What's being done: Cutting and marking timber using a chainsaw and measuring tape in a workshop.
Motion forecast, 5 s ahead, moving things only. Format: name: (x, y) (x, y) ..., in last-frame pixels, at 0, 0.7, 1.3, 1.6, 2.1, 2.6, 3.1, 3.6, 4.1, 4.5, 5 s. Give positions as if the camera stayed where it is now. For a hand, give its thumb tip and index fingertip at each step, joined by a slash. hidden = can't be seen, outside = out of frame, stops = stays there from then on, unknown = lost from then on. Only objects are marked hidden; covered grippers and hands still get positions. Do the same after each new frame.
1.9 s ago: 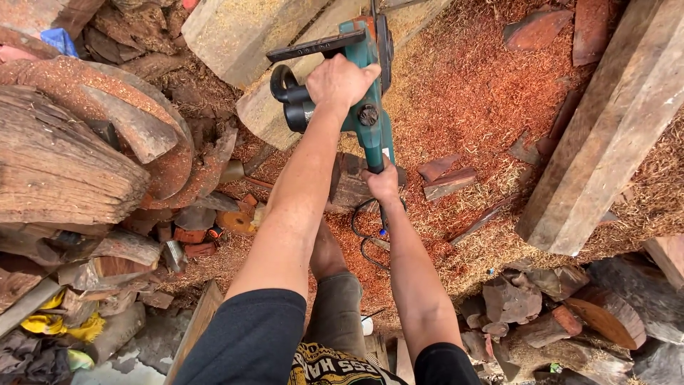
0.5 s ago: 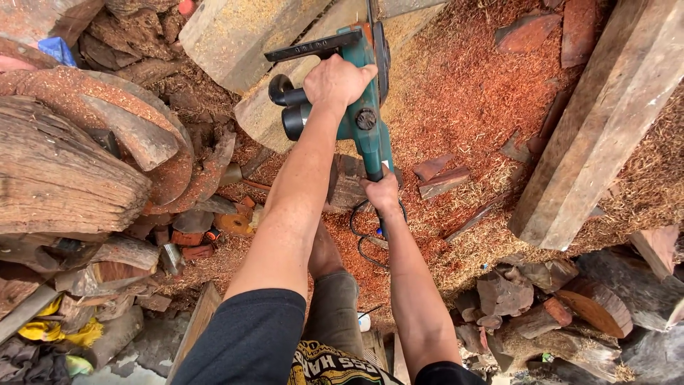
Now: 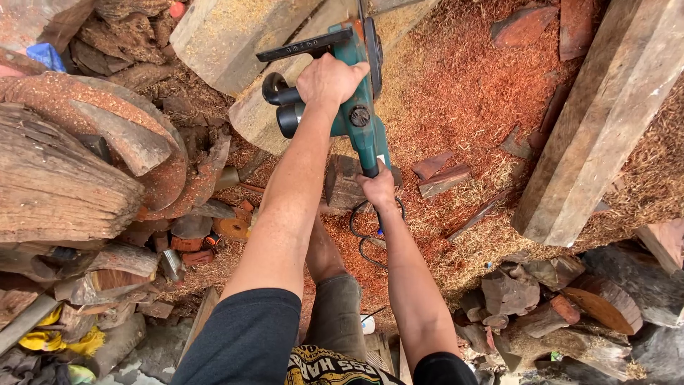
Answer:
teal electric chainsaw: (358, 114) (357, 112) (359, 111) (361, 157) (360, 158) (360, 159) (363, 162) (366, 161) (367, 163) (372, 166) (366, 203)
left hand: (366, 66)/(338, 79) (367, 66)/(335, 74) (366, 66)/(338, 79) (374, 126)/(345, 139) (377, 132)/(348, 139) (375, 134)/(347, 139) (378, 138)/(350, 144) (378, 138)/(351, 145) (381, 140)/(355, 150) (384, 142)/(357, 149) (369, 198)/(347, 205)
right hand: (356, 177)/(366, 169) (358, 174)/(366, 167) (358, 176)/(369, 166) (363, 214)/(372, 206) (368, 215)/(377, 207) (368, 216)/(377, 204) (368, 218)/(377, 208) (368, 217)/(379, 209) (368, 218)/(378, 209) (376, 225)/(386, 217) (368, 250)/(382, 237)

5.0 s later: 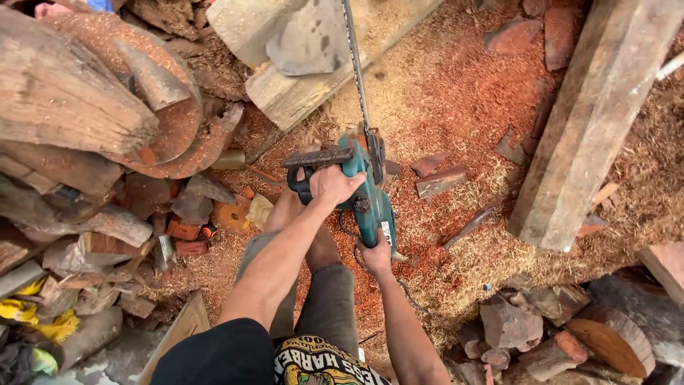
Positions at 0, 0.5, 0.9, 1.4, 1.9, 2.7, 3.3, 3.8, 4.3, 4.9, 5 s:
teal electric chainsaw: (361, 200) (328, 177) (288, 124) (280, 95) (275, 59) (468, 66) stops
grey wood slice with dark spots: (310, 37) (310, 37) (310, 37) (303, 14) (385, 88) (320, 94) (327, 181) (353, 162) (351, 199) (383, 235) (384, 236)
left hand: (364, 177)/(342, 185) (318, 149)/(300, 164) (277, 105)/(265, 130) (264, 74)/(259, 99) (262, 37)/(256, 67) (283, 196)/(270, 174) (279, 193)/(268, 178) (292, 200)/(281, 184) (325, 180)/(334, 178) (388, 198)/(397, 196) (389, 201)/(394, 193)
right hand: (356, 241)/(372, 232) (364, 214)/(362, 195) (343, 69)/(352, 86) (312, 22)/(319, 25) (390, 107)/(403, 104) (348, 101)/(355, 90) (343, 150)/(348, 155) (380, 170)/(381, 169) (371, 231)/(374, 209) (394, 254)/(413, 241) (392, 261)/(411, 247)

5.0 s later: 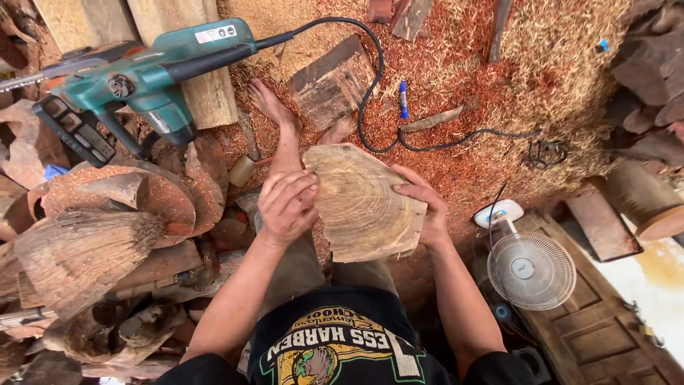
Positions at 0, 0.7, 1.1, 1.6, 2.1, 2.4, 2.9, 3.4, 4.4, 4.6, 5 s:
grey wood slice with dark spots: (363, 203) (442, 136) (429, 143) (406, 134) (402, 135) (403, 137) (409, 143) (677, 56) (216, 290) (196, 321) (168, 297)
left hand: (320, 195)/(314, 189) (293, 203)/(275, 184) (299, 172)/(287, 163) (336, 156)/(334, 156) (332, 158)/(332, 153) (333, 157)/(330, 159) (320, 176)/(324, 174) (274, 183)/(261, 175) (255, 274)/(251, 271) (229, 297)/(227, 298) (190, 295)/(189, 295)
right hand: (388, 220)/(395, 192) (436, 177)/(425, 157) (425, 180)/(426, 157) (398, 166)/(408, 145) (391, 164)/(406, 146) (395, 164)/(412, 146) (416, 149)/(412, 144) (639, 94)/(630, 87) (371, 160)/(374, 138) (360, 159)/(363, 142) (380, 149)/(379, 134)

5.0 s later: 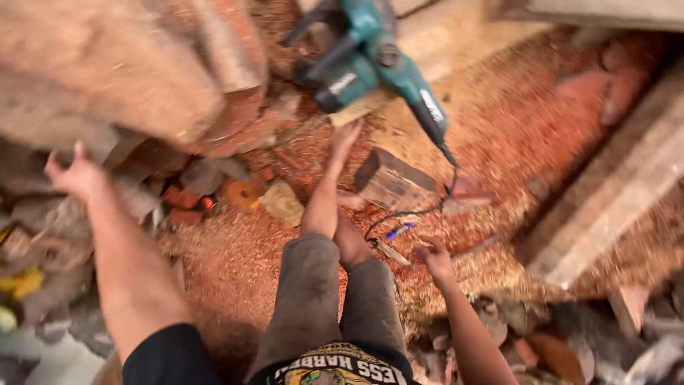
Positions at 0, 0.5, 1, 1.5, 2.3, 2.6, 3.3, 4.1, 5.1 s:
grey wood slice with dark spots: (62, 128) (169, 29) stops
blue marker pen: (400, 231) (400, 231) (400, 231) (400, 231) (400, 231) (418, 213) (394, 251) (389, 263) (314, 211)
left hand: (58, 148)/(47, 144) (223, 183)/(222, 177) (374, 245)/(367, 221) (368, 227)/(358, 208) (349, 222)/(351, 196) (362, 230)/(364, 205) (239, 214)/(239, 206) (257, 235)/(243, 221) (274, 217)/(279, 209)
right hand: (421, 246)/(422, 237) (418, 253)/(419, 248) (575, 39)/(632, 40) (437, 156)/(456, 142) (415, 245)/(418, 246) (430, 225)/(436, 228) (410, 254)/(409, 249) (381, 252)/(390, 257) (302, 209)/(304, 197)

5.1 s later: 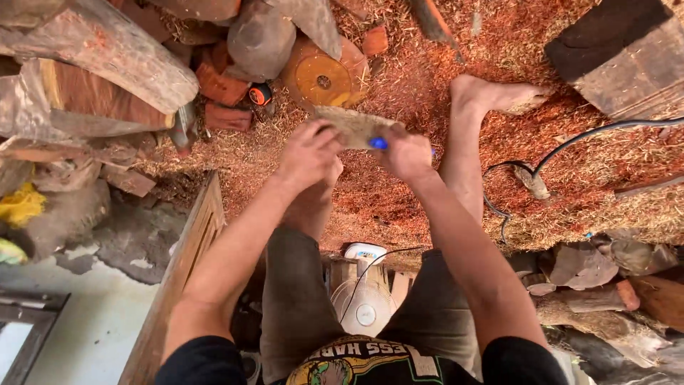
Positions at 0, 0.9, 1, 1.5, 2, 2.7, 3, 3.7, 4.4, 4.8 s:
yellowish wood slice with growth rings: (353, 126) (407, 142) (407, 141) (408, 144) (409, 132) (436, 111) (567, 186) hidden hidden hidden
blue marker pen: (387, 144) (413, 164) (415, 162) (420, 171) (427, 161) (460, 148) (556, 224) hidden outside hidden
orange and black tape measure: (260, 94) (262, 72) (262, 74) (313, 86) (259, 136) (268, 175) (327, 179) (633, 202) outside hidden
orange wooden disc with center hole: (324, 78) (324, 78) (324, 78) (347, 66) (286, 93) (284, 13) (284, 13) hidden hidden hidden
left hand: (332, 158)/(341, 146) (278, 76)/(262, 89) (275, 78)/(263, 84) (325, 102)/(325, 90) (277, 153)/(264, 132) (276, 173)/(261, 170) (309, 154)/(288, 137) (589, 176)/(655, 134) outside unknown
right hand: (376, 148)/(383, 126) (401, 163)/(408, 174) (404, 160)/(413, 171) (411, 161)/(417, 166) (419, 152)/(424, 160) (446, 123)/(447, 133) (539, 175)/(536, 190) unknown

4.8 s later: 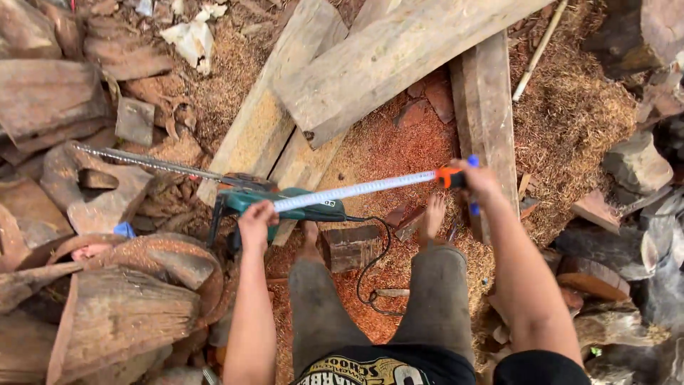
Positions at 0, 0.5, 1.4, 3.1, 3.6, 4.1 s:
blue marker pen: (473, 184) (508, 51) outside outside outside outside
orange and black tape measure: (450, 178) (480, 54) outside outside outside outside
left hand: (270, 206)/(270, 202) (280, 128)/(278, 128) (267, 99)/(263, 101) (305, 26)/(299, 30) unknown
right hand: (453, 163)/(455, 175) (484, 34)/(488, 48) outside outside outside outside

